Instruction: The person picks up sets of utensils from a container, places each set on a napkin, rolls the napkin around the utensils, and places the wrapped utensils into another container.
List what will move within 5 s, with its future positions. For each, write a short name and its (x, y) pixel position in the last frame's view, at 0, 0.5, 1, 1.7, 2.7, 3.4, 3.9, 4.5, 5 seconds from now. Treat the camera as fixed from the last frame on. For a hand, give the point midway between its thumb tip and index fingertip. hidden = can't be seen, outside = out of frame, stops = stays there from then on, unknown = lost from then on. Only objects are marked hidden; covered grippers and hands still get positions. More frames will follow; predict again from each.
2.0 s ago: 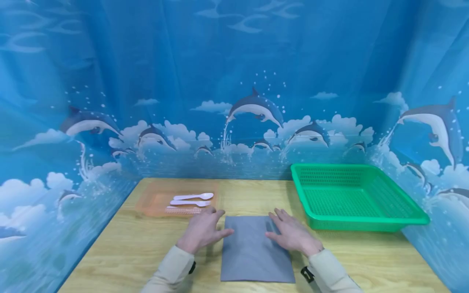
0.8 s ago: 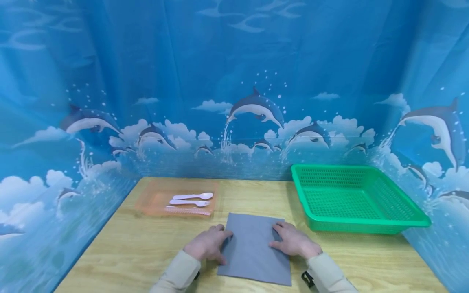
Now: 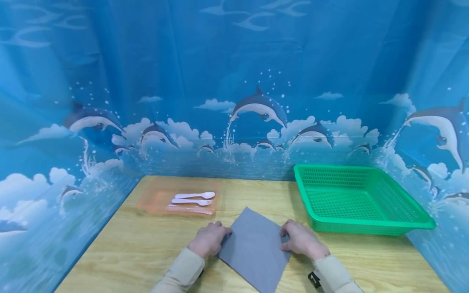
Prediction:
left hand: (223, 239) (225, 235) (225, 233) (210, 221) (178, 206) (177, 210) stops
right hand: (281, 244) (286, 243) (286, 240) (255, 227) (211, 211) (202, 208) (200, 213) (202, 218) (198, 215)

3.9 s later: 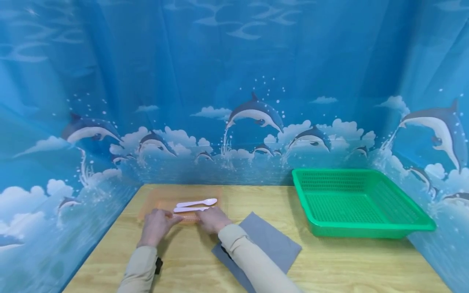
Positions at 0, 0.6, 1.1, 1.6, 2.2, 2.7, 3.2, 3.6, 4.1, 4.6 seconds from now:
white plastic knife: (191, 218) (191, 220) hidden hidden (194, 212) (202, 202) (217, 193) (232, 192) (242, 201) (250, 213)
left hand: (177, 219) (177, 220) (177, 219) (177, 220) (176, 220) (176, 217) (184, 211) (203, 211) (223, 222) (232, 235)
right hand: (199, 220) (201, 225) (197, 222) (194, 222) (196, 213) (208, 197) (225, 184) (243, 178) (253, 180) (252, 190)

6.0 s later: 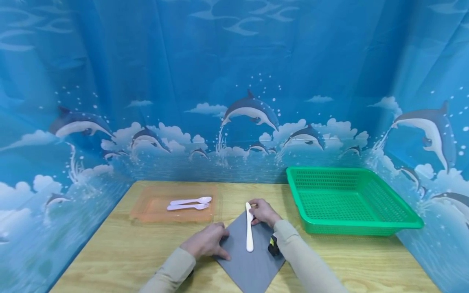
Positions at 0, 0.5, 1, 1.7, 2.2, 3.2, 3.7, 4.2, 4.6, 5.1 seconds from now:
left hand: (229, 251) (228, 252) (228, 253) (227, 254) (227, 254) (224, 230) (206, 217) (188, 215) (184, 215) (181, 215)
right hand: (248, 208) (247, 211) (247, 211) (246, 214) (246, 215) (241, 205) (222, 203) (203, 206) (199, 212) (195, 215)

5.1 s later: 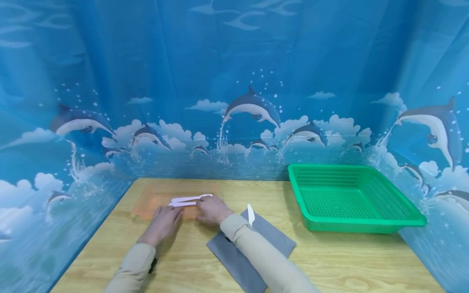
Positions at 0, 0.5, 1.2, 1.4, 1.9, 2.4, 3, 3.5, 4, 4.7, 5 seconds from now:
white plastic fork: (188, 203) (187, 206) (188, 208) (189, 208) (190, 201) (192, 194) (208, 194) (221, 192) (227, 197) (242, 193) (248, 193)
left hand: (182, 213) (181, 215) (181, 215) (181, 214) (182, 212) (182, 214) (187, 210) (202, 212) (214, 216) (221, 222) (226, 232)
right hand: (196, 213) (191, 215) (197, 221) (197, 222) (192, 215) (203, 199) (216, 193) (228, 193) (233, 195) (246, 193) (250, 192)

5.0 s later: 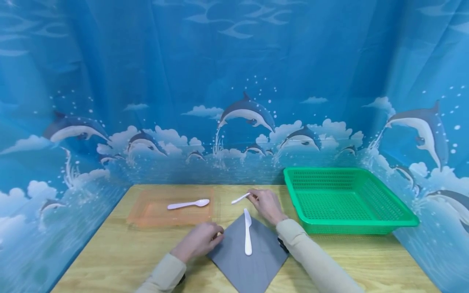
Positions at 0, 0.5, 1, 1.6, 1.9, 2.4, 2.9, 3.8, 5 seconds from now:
white plastic fork: (245, 196) (255, 208) (258, 222) (255, 232) stops
left hand: (223, 237) (227, 244) (228, 250) stops
right hand: (246, 195) (248, 197) (253, 211) (251, 225) (251, 227) (251, 226) (251, 226) (252, 226) (253, 216)

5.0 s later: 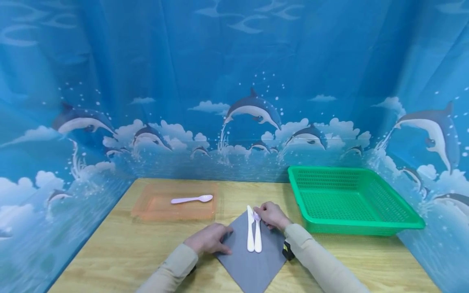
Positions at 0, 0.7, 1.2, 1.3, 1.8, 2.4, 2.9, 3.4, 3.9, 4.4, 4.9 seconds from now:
left hand: (232, 243) (218, 229) (196, 210) (194, 213) (190, 216) stops
right hand: (256, 214) (232, 207) (208, 200) (205, 203) (200, 209) (197, 205) (193, 203) (193, 202) (194, 205) stops

